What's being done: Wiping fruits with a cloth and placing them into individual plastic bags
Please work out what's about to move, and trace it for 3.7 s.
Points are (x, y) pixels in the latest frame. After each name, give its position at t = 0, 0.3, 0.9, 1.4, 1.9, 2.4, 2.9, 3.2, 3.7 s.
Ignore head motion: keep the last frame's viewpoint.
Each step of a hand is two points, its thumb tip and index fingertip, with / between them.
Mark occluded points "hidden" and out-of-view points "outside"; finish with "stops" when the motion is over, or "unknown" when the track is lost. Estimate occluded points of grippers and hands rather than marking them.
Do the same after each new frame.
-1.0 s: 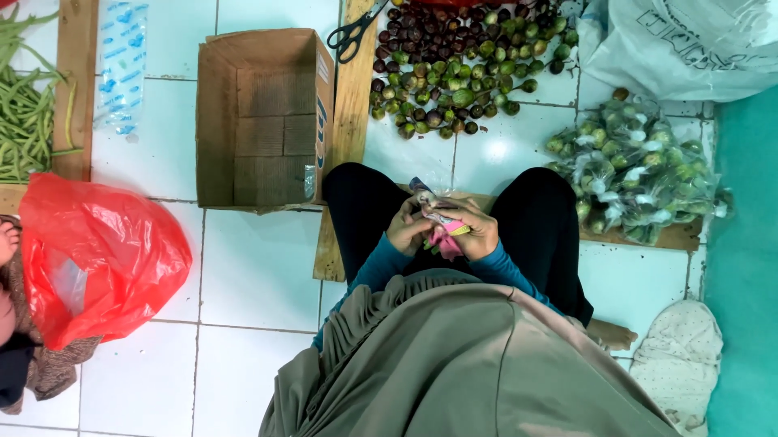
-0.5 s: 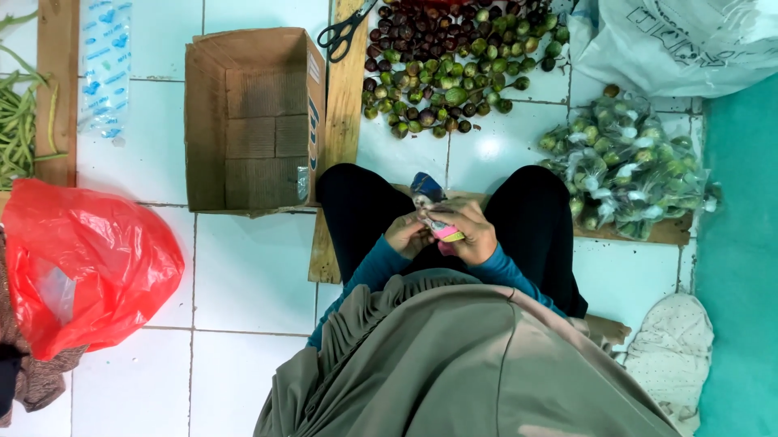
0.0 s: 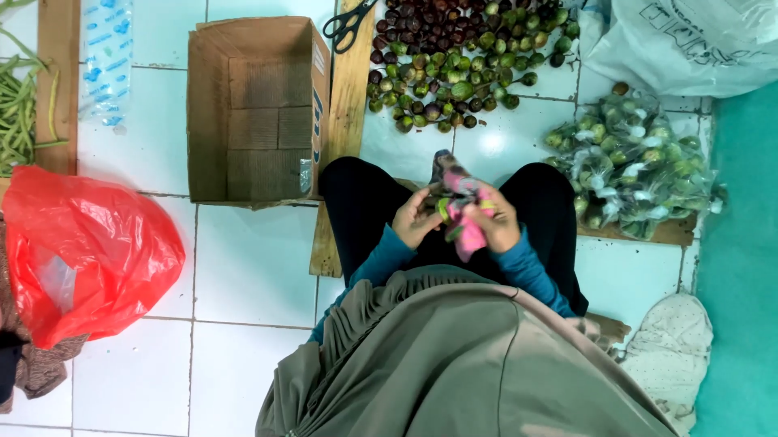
pink patterned cloth: (462, 211) (454, 210) (449, 225) (451, 231) (483, 229) (476, 242) (486, 245) (489, 242) (499, 242)
small round green fruit: (435, 211) (440, 218) hidden hidden (430, 214) (452, 222) (477, 231) (478, 228) (483, 229)
small clear plastic bag: hidden hidden (450, 192) (450, 192) (450, 192) (450, 192) (458, 194) (460, 198) (429, 205)
left hand: (445, 212)/(435, 184) (450, 225)/(431, 194) (463, 228)/(434, 186) (456, 231)/(440, 189) (439, 218)/(411, 194) (461, 219)/(450, 209) (438, 196)/(435, 185) (448, 192)/(444, 193) (394, 199)/(400, 196)
right hand: (461, 207)/(468, 182) (443, 205)/(459, 183) (438, 222)/(441, 202) (440, 232)/(447, 213) (485, 216)/(482, 199) (467, 223)/(470, 219) (485, 229)/(489, 228) (490, 221)/(489, 217) (493, 219)/(490, 216)

